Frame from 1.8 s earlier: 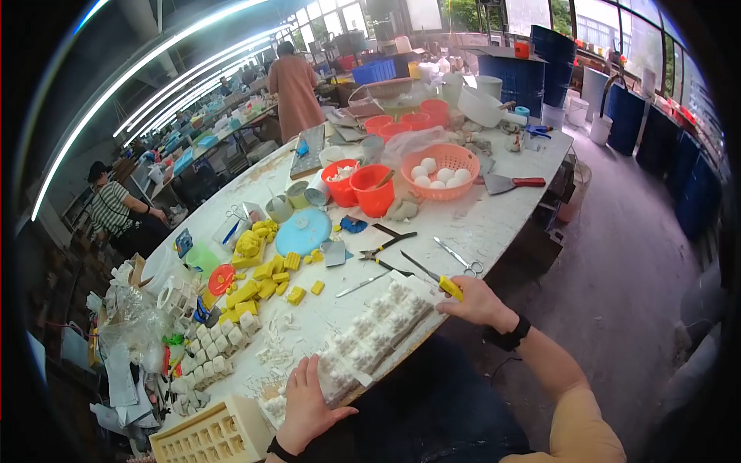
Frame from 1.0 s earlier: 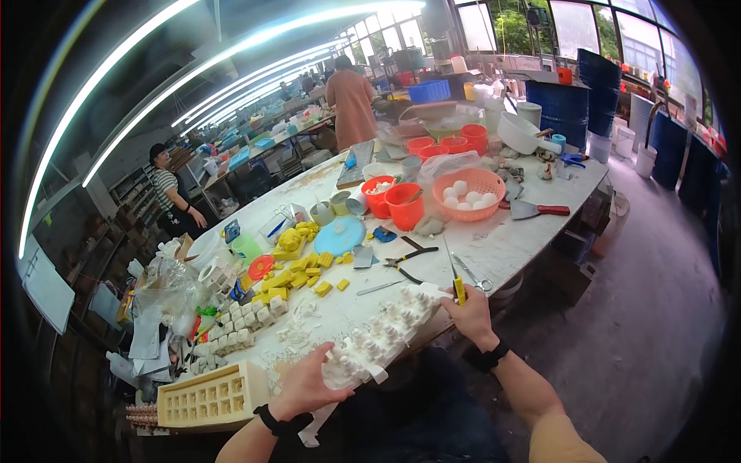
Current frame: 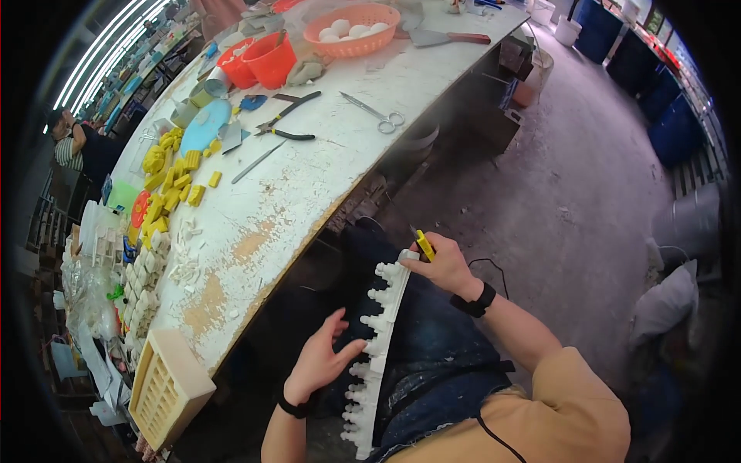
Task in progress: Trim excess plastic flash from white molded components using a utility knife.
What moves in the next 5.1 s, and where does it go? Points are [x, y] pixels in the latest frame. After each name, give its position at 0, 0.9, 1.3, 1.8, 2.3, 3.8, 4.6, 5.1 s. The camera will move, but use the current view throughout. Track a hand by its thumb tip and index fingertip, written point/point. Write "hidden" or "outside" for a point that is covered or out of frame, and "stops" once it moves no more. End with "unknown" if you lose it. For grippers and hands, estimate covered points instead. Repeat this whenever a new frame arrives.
long white molded plastic strip: [377, 353] [392, 343] [389, 339] [383, 341] [382, 341] [388, 329] stops
yellow utility knife: [425, 245] [454, 256] [442, 252] [450, 257] [439, 274] [418, 250] stops
left hand: [366, 349]/[341, 308] [391, 298]/[390, 265] [407, 291]/[405, 261] [397, 280]/[400, 270] [397, 279]/[399, 272] [391, 264]/[391, 260] stops
right hand: [406, 262]/[418, 251] [433, 269]/[435, 261] [421, 267]/[424, 253] [439, 264]/[438, 256] [434, 282]/[432, 269] [417, 254]/[413, 244] [416, 256]/[413, 247] [415, 257]/[417, 256]

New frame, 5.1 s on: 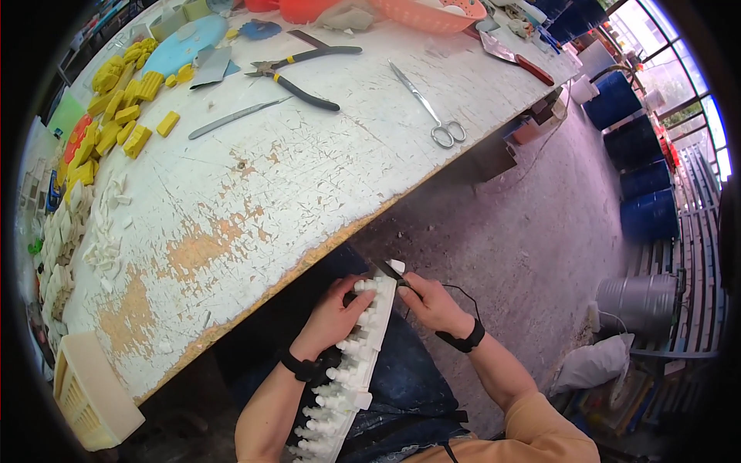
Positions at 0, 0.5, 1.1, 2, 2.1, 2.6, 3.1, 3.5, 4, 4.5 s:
long white molded plastic strip: [352, 366] [349, 366] [348, 367] [349, 370] [349, 370] [350, 372] [351, 373] [352, 373] [362, 379] [366, 376]
yellow utility knife: [408, 286] [405, 290] [402, 300] [402, 305] [401, 305] [402, 304] [402, 306] [401, 311] [416, 321] [418, 320]
left hand: [371, 296]/[370, 282] [369, 295]/[368, 284] [366, 290]/[367, 283] [367, 290]/[367, 283] [367, 291]/[367, 282] [369, 290]/[369, 283] [370, 291]/[367, 282] [367, 291]/[365, 280] [379, 337]/[379, 315] [380, 341]/[383, 323]
right hand: [401, 291]/[401, 288] [399, 293]/[405, 300] [393, 298]/[393, 310] [392, 302]/[389, 313] [391, 302]/[389, 314] [393, 303]/[390, 313] [392, 307]/[391, 318] [390, 313]/[390, 324] [406, 317]/[404, 327] [411, 318]/[401, 321]

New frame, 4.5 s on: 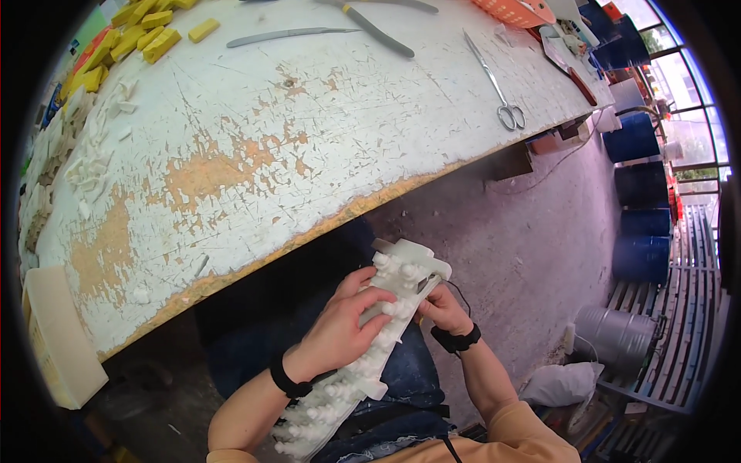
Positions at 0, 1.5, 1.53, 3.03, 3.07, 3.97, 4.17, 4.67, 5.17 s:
long white molded plastic strip: [365, 357] [352, 363] [352, 363] [338, 352] stops
yellow utility knife: [424, 304] [418, 294] [418, 293] [397, 288] [397, 288] [393, 293] [392, 295] [390, 298] [387, 308]
left hand: [386, 321]/[393, 301] [365, 301]/[369, 275] [365, 302]/[368, 277] [353, 289]/[356, 285] [353, 289]/[356, 285] [350, 287]/[355, 282] [348, 287]/[354, 282] [349, 287]/[355, 283] [344, 290]/[354, 282]
right hand: [418, 301]/[404, 302] [407, 288]/[395, 290] [407, 289]/[395, 289] [383, 290]/[381, 299] [383, 291]/[380, 300] [377, 297]/[380, 306] [376, 299]/[374, 303] [375, 305]/[373, 305] [371, 317]/[366, 308]

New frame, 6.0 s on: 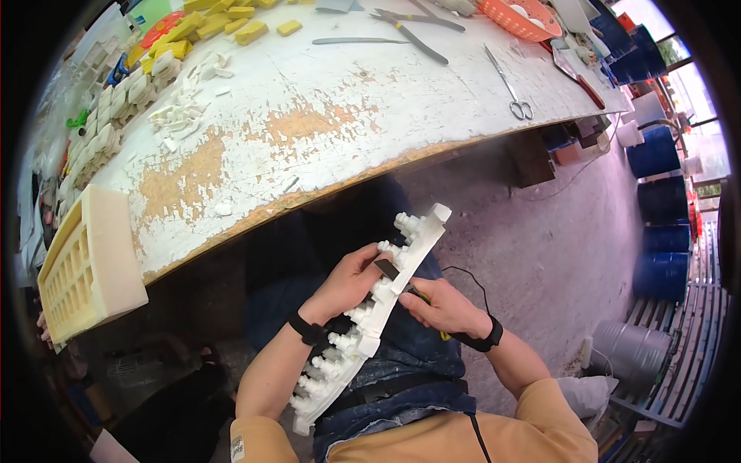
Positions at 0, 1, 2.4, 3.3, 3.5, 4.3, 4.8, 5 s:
long white molded plastic strip: [370, 322] [370, 326] [367, 346] [376, 330] [378, 329] [376, 329] [379, 334] [385, 319]
yellow utility knife: [417, 295] [408, 305] [423, 333] [406, 325] [407, 325] [403, 332] [410, 336] [410, 330]
right hand: [402, 297]/[400, 299] [396, 312]/[391, 307] [399, 326]/[409, 334] [389, 330]/[400, 335] [391, 331]/[398, 336] [387, 330]/[399, 343] [386, 317]/[407, 343] [386, 312]/[407, 339]

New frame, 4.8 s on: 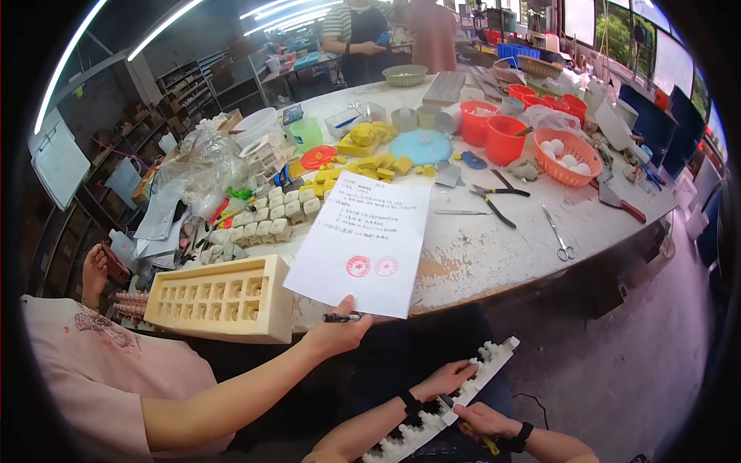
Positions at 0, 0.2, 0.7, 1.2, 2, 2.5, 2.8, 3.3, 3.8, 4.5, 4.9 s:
long white molded plastic strip: [449, 410] [456, 402] [460, 398] [470, 399] [462, 405] [460, 407] [465, 421] [458, 419] stops
yellow utility knife: [471, 424] [472, 421] [473, 420] [488, 410] [554, 406] [527, 423] [507, 432] [543, 417] [516, 405] [577, 295] [541, 302]
thin white plastic offcut: hidden hidden hidden hidden hidden hidden [506, 373] [483, 354] [498, 388] [549, 246] [493, 187]
left hand: [476, 366]/[475, 376] [476, 364]/[475, 374] [477, 364]/[476, 372] [485, 368]/[480, 375] [499, 392]/[495, 373] [489, 378]/[488, 353] [500, 393]/[522, 363] [470, 364]/[476, 352] [480, 397]/[488, 383] [425, 390]/[427, 377] [411, 421]/[428, 390]
right hand: [456, 407]/[468, 431] [457, 404]/[468, 428] [458, 401]/[471, 427] [488, 400]/[476, 419] [585, 363]/[566, 389] [553, 374]/[538, 414] [523, 395]/[515, 436] [570, 376]/[548, 417] [495, 395]/[491, 388] [580, 252]/[570, 246] [535, 263]/[533, 255]

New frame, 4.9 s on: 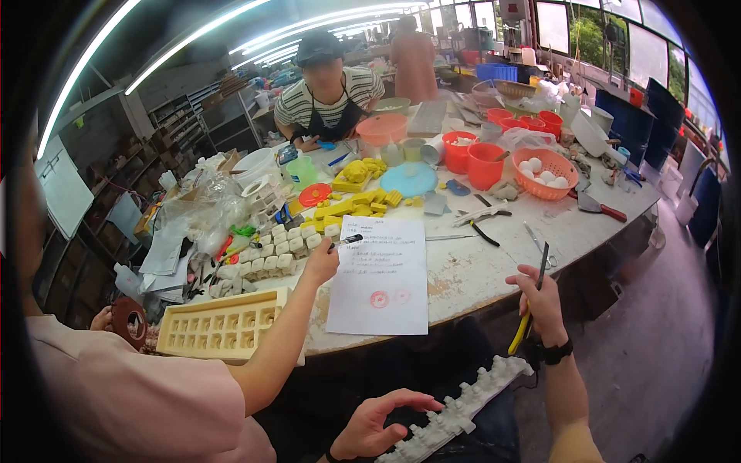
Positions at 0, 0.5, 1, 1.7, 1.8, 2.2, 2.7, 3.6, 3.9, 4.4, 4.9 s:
long white molded plastic strip: [459, 411] [459, 411] [459, 411] [460, 405] [456, 404] [443, 395] [484, 390] [476, 391] [455, 393] [444, 387] [444, 387]
yellow utility knife: [530, 310] [530, 382] [521, 387] [533, 373] [530, 369] [508, 344] [539, 374] [558, 355] [542, 279] [507, 264] [509, 260]
left hand: [421, 419]/[434, 392] outside outside [441, 424]/[432, 414] [438, 422]/[430, 412] [414, 424]/[411, 421] [451, 423]/[445, 410] [448, 419]/[435, 408] [437, 411]/[422, 403] [429, 404]/[414, 399] [412, 397]/[398, 382]
right hand: [521, 276]/[519, 269] [529, 346]/[522, 345] [520, 349]/[512, 348] [520, 354]/[524, 352] [518, 352]/[524, 350] [492, 345]/[501, 345] [531, 371]/[533, 370] [554, 330]/[555, 332] [548, 249]/[544, 250] [496, 245]/[500, 240] [489, 251]/[496, 241]

